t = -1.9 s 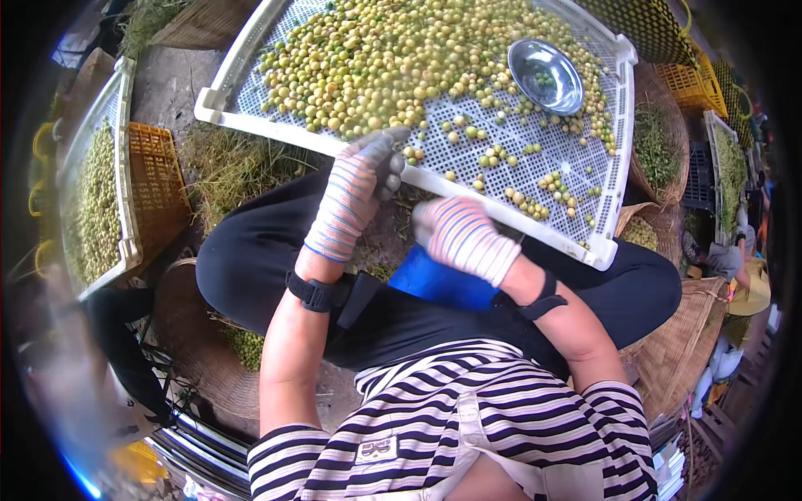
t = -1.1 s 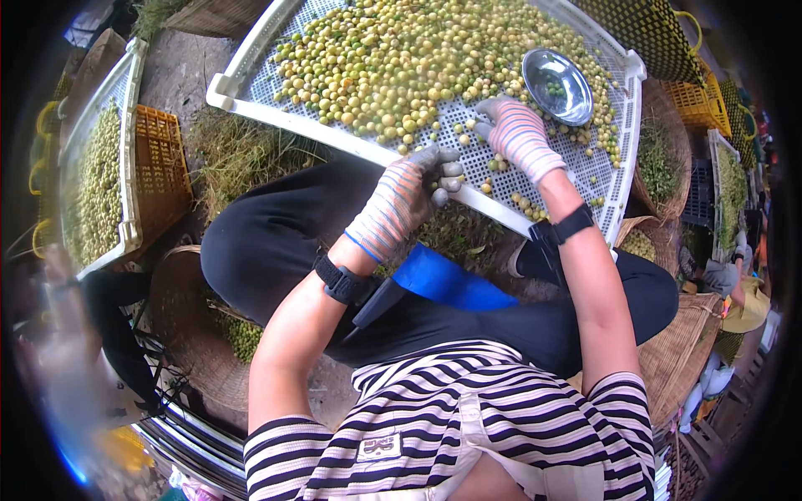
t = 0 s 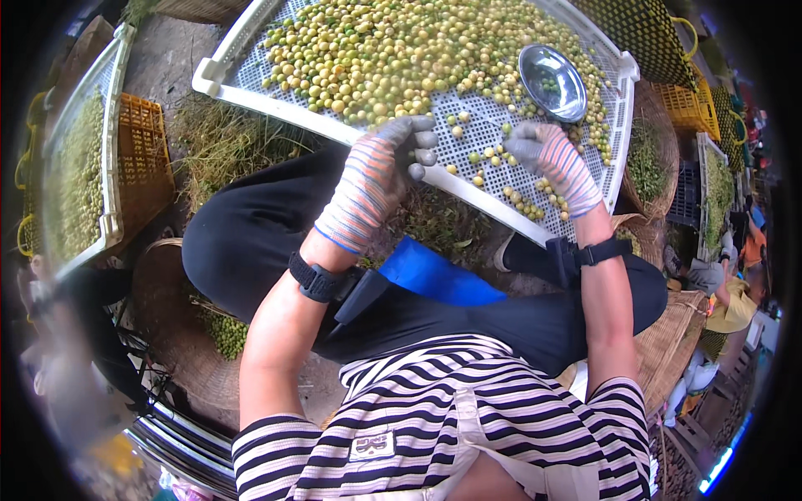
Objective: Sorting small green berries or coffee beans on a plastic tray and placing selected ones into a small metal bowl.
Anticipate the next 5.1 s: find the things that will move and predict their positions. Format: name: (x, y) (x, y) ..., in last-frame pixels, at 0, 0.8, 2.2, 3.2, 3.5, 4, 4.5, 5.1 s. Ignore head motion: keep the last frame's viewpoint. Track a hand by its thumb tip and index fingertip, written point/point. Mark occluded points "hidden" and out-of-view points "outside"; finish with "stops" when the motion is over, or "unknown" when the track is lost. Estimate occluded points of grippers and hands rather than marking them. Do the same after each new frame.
left hand: (408, 116)/(431, 122) (382, 103)/(408, 108) (375, 108)/(398, 110) (342, 90)/(369, 85) (348, 96)/(375, 93) (370, 100)/(391, 100) (383, 107)/(405, 111) (375, 104)/(397, 105)
right hand: (506, 143)/(509, 148) (493, 158)/(491, 150) (462, 133)/(461, 129) (406, 130)/(390, 108) (502, 190)/(476, 183) (451, 124)/(436, 102) (458, 106)/(457, 113) (478, 164)/(460, 149)

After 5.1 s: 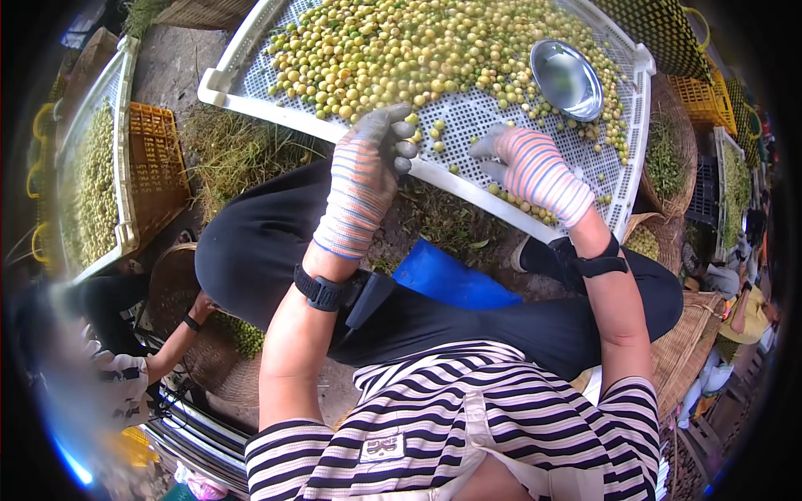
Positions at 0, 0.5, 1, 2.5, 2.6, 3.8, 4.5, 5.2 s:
left hand: (381, 111)/(405, 110) (402, 119)/(434, 131) (433, 137)/(444, 141) (428, 148)/(448, 159) (427, 144)/(446, 157) (352, 101)/(372, 101) (400, 119)/(418, 123) (448, 133)/(458, 139)
right hand: (491, 167)/(472, 151) (466, 146)/(460, 142) (485, 123)/(481, 114) (439, 132)/(441, 135) (439, 139)/(441, 142) (438, 188)/(428, 180) (553, 160)/(544, 145) (509, 141)/(496, 124)

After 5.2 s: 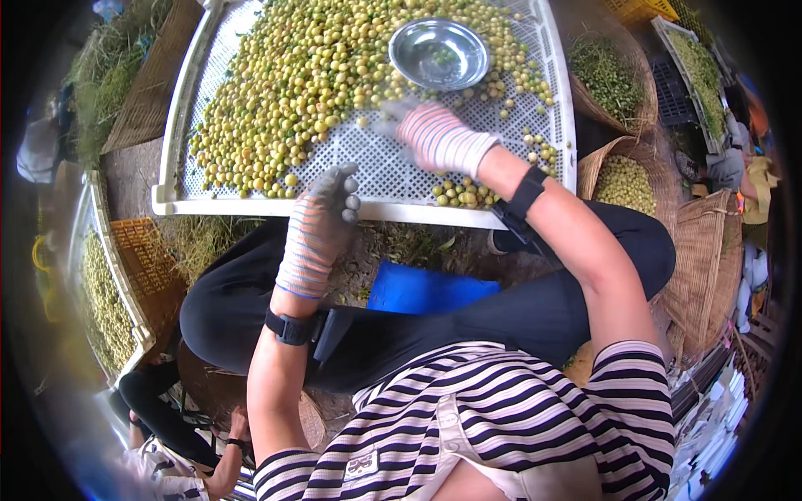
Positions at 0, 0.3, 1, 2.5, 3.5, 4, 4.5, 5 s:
small metal bowl: (439, 55) (439, 55) (394, 66) (414, 34) stops
left hand: (332, 169)/(351, 167) (353, 152)/(372, 153) (332, 67)/(353, 60) (424, 160)/(428, 167) (351, 137)/(386, 136) (338, 135)/(380, 133) (328, 135)/(377, 132) (343, 131)/(384, 128)
right hand: (410, 142)/(393, 132) (453, 103)/(471, 123) (437, 70)/(437, 85) (462, 133)/(456, 122) (411, 120)/(406, 109) (397, 119)/(390, 112) (388, 121)/(385, 113) (380, 163)/(375, 156)

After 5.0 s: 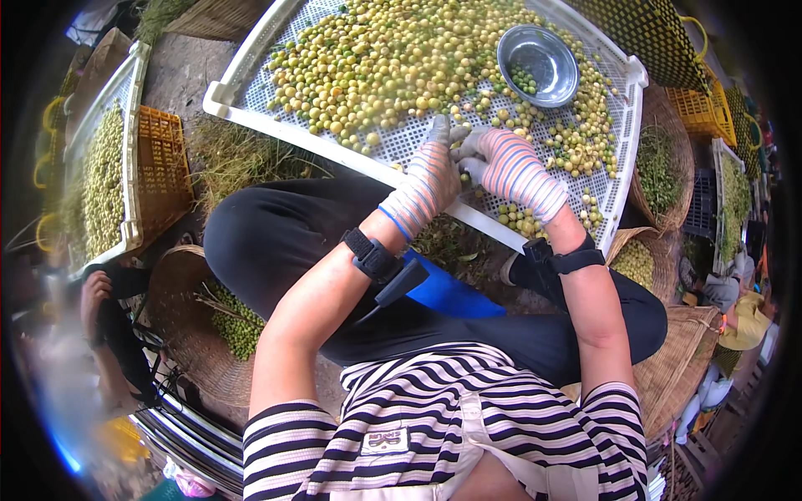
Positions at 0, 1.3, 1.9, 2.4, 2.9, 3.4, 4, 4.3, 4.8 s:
left hand: (441, 117)/(477, 133) (403, 106)/(414, 107) (394, 103)/(408, 108) (387, 112)/(403, 116) (397, 107)/(421, 116) (395, 103)/(413, 111) (391, 104)/(410, 108) (390, 103)/(407, 107) (403, 100)/(414, 102)
right hand: (467, 162)/(462, 154) (461, 179)/(456, 171) (451, 117)/(450, 112) (436, 125)/(435, 124) (448, 109)/(453, 107) (470, 134)/(467, 130) (446, 124)/(445, 121) (450, 134)/(448, 128) (497, 129)/(491, 121)

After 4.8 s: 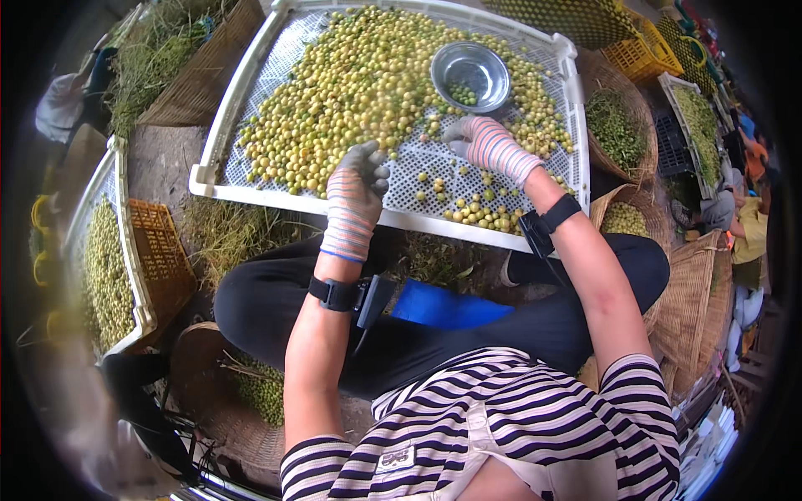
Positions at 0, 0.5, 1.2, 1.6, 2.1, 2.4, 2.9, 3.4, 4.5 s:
left hand: (362, 145)/(373, 144) (367, 144)/(378, 145) (363, 144)/(373, 145) (374, 151)/(388, 151) (389, 155)/(404, 159) (395, 155)/(419, 161) (409, 158)/(422, 163) (405, 156)/(414, 156) (439, 178)/(447, 183)
right hand: (451, 146)/(444, 140) (465, 168)/(458, 164) (440, 176)/(430, 168) (437, 139)/(430, 129) (445, 130)/(443, 127) (431, 144)/(424, 142) (449, 144)/(443, 139) (426, 142)/(422, 136) (443, 149)/(440, 139)

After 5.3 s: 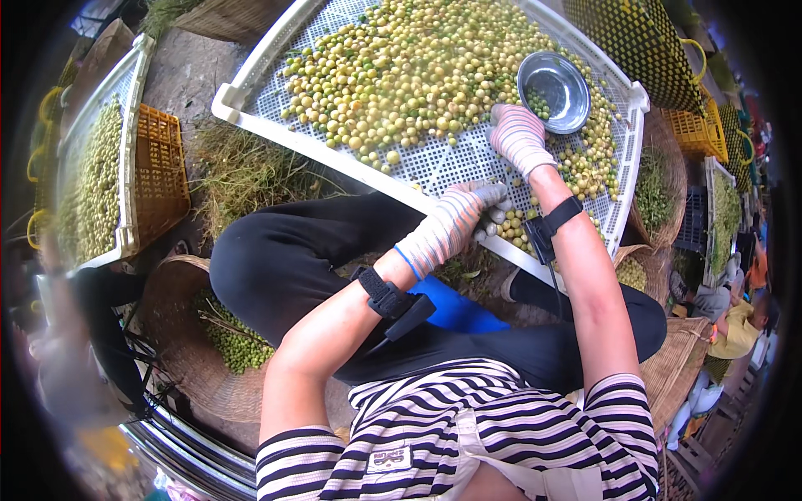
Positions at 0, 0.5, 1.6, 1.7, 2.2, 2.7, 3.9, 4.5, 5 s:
left hand: (503, 188)/(506, 204) (509, 217)/(503, 231) (503, 208)/(501, 222) (505, 205)/(505, 219) (424, 121)/(445, 134) (444, 132)/(457, 148) (439, 125)/(455, 140) (458, 136)/(469, 149) (465, 142)/(475, 155)
right hand: (495, 129)/(498, 120) (359, 174)/(347, 169) (448, 138)/(447, 129) (449, 138)/(446, 129) (446, 250)/(432, 236) (518, 200)/(518, 192) (425, 157)/(418, 162) (525, 152)/(512, 138) (522, 188)/(513, 181)

